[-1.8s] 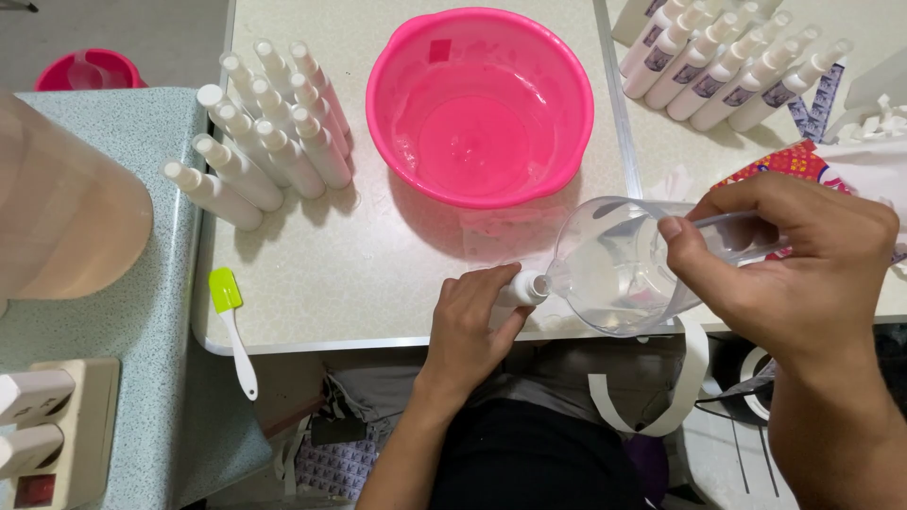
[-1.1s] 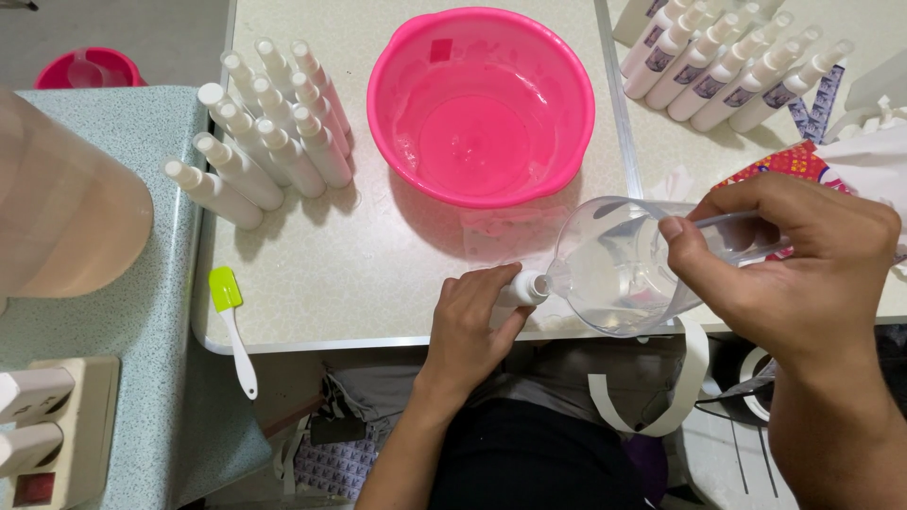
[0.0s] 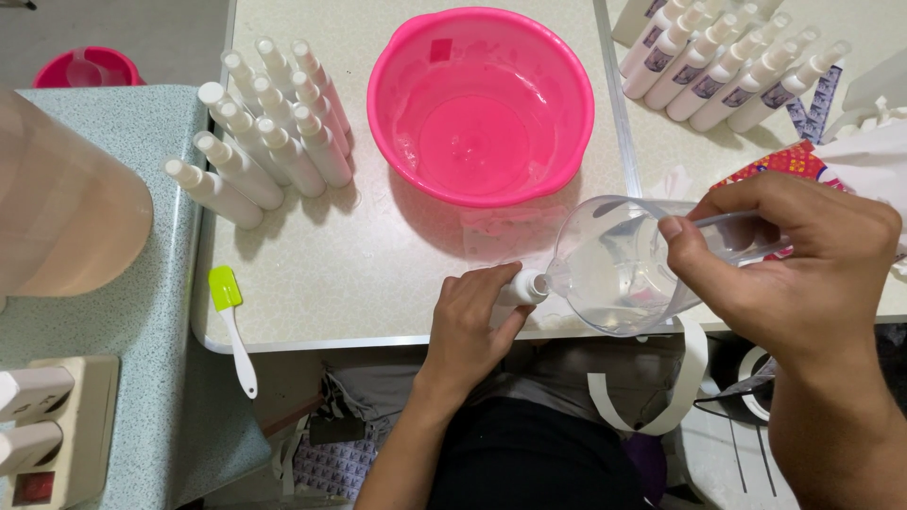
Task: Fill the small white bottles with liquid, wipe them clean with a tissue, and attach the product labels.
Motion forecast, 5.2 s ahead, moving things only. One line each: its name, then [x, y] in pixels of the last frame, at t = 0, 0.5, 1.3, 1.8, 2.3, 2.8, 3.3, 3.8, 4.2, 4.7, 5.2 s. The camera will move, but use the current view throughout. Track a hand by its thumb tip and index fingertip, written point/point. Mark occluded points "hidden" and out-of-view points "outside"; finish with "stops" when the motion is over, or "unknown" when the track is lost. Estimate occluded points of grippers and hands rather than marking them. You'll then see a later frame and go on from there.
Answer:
right hand: [674, 218]/[703, 221] [673, 218]/[705, 220] [672, 220]/[703, 223] [669, 223]/[697, 223] [657, 223]/[684, 232] [657, 224]/[685, 233] [667, 223]/[698, 226] [668, 221]/[699, 225] [667, 225]/[695, 229] stops

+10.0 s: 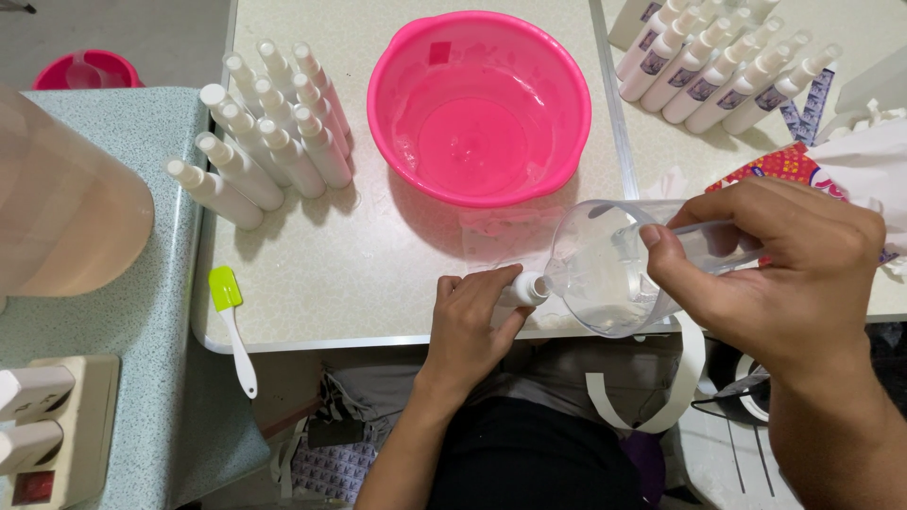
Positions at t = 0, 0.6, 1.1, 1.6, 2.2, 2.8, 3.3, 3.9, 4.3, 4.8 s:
right hand: [655, 221]/[687, 231] [654, 221]/[687, 230] [651, 222]/[681, 234] [650, 224]/[682, 233] [642, 227]/[673, 236] stops

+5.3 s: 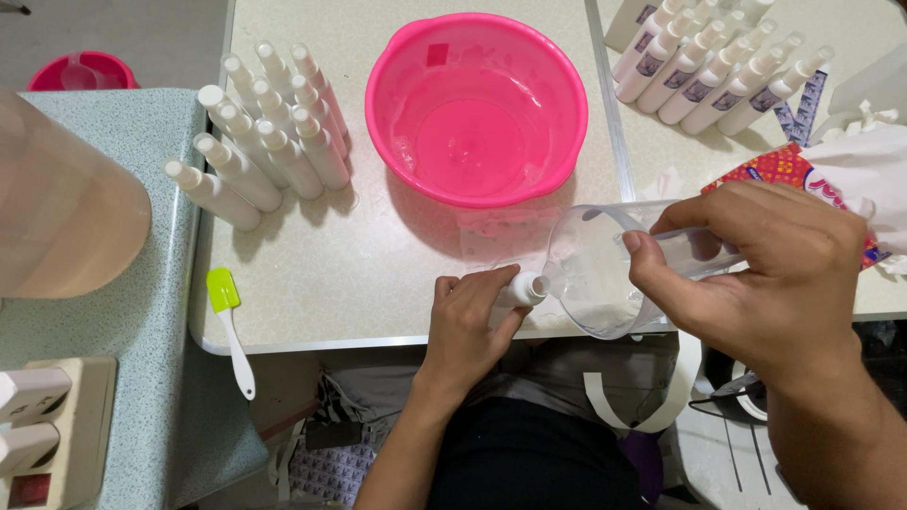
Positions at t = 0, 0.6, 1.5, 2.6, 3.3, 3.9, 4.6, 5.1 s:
clear plastic measuring jug: [614, 269] [613, 270] [609, 270] [626, 266] [731, 171] [759, 108] [678, 125] [654, 139]
small white bottle: [520, 290] [519, 291] [519, 290] [519, 292] [580, 308] [598, 277] [530, 261] [524, 263]
left hand: [527, 303]/[516, 273] [526, 304]/[517, 272] [525, 304]/[517, 272] [534, 307]/[520, 272] [585, 310]/[571, 280] [599, 279]/[586, 247] [549, 282]/[528, 239] [543, 284]/[523, 241]
right hand: [634, 225]/[665, 240] [633, 227]/[660, 239] [631, 229]/[659, 237] [667, 220]/[694, 233] [830, 183]/[820, 207] [842, 149]/[824, 167] [700, 157]/[703, 165] [659, 171]/[667, 175]

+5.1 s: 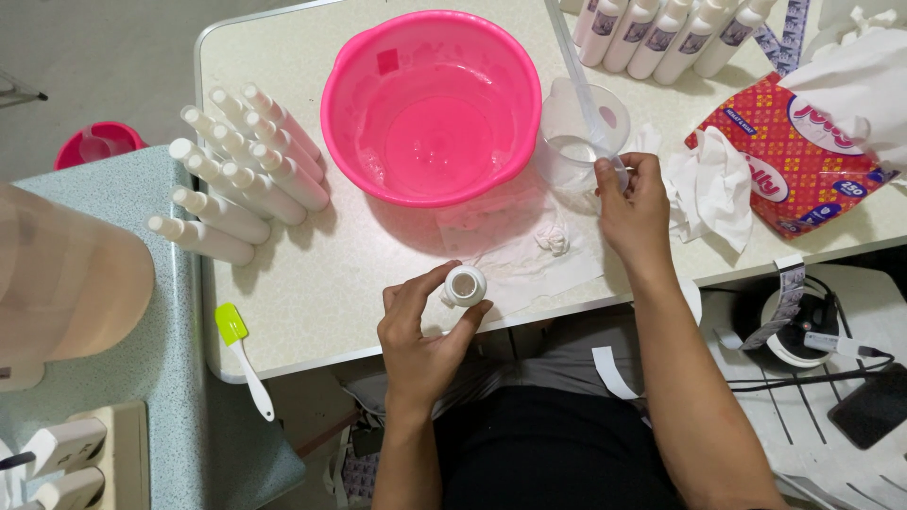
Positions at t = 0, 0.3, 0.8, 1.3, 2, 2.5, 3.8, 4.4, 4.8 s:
small white bottle: [461, 288] [436, 277] [375, 281] [382, 273] [480, 274] [492, 288] [496, 285] [430, 260] [425, 264]
white spray pump cap with dip tube: hidden hidden hidden [464, 302] [745, 326] [549, 277] [662, 251] [652, 194] [581, 241]
left hand: [487, 304]/[454, 267] [460, 294]/[420, 257] [405, 292]/[353, 264] [410, 285]/[361, 255] [501, 285]/[476, 257] [514, 294]/[489, 269] [514, 303]/[494, 266] [450, 274]/[419, 247] [449, 280]/[410, 249]
right hand: [603, 163]/[615, 163] [573, 202]/[579, 193] [453, 287]/[445, 290] [473, 290]/[462, 292] [740, 343]/[854, 317] [566, 302]/[624, 240] [675, 269]/[764, 246] [655, 193]/[706, 174] [578, 241]/[603, 228]

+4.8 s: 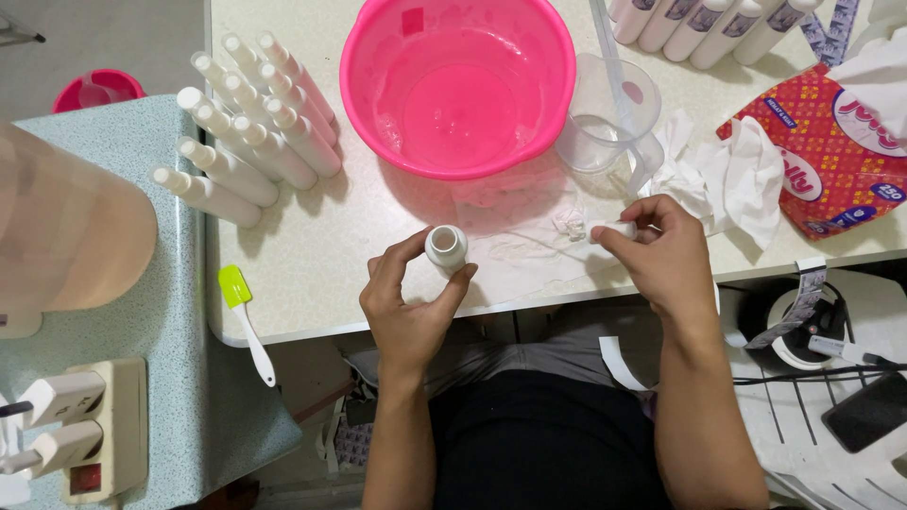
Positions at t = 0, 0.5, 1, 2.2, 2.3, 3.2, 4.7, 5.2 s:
small white bottle: [446, 249] [447, 252] [454, 255] [476, 262] [480, 263] [504, 283] [541, 339] [555, 337]
white spray pump cap with dip tube: [611, 234] [599, 267] [606, 271] [606, 271] [606, 271] [606, 271] hidden hidden
crumpled white tissue: [685, 173] [685, 173] [685, 173] [685, 173] [685, 173] [762, 186] [586, 282] [594, 258]
left hand: [470, 267]/[433, 232] [470, 268]/[431, 234] [477, 268]/[441, 242] [497, 279]/[465, 251] [500, 280]/[469, 252] [525, 300]/[496, 265] [542, 375]/[509, 330] [556, 375]/[522, 329]
right hand: [602, 233]/[629, 221] [592, 262]/[612, 242] [723, 215]/[745, 204] [751, 205]/[792, 186] [726, 195]/[763, 162] [797, 207]/[777, 163] [606, 279]/[574, 257] [583, 268]/[599, 272]

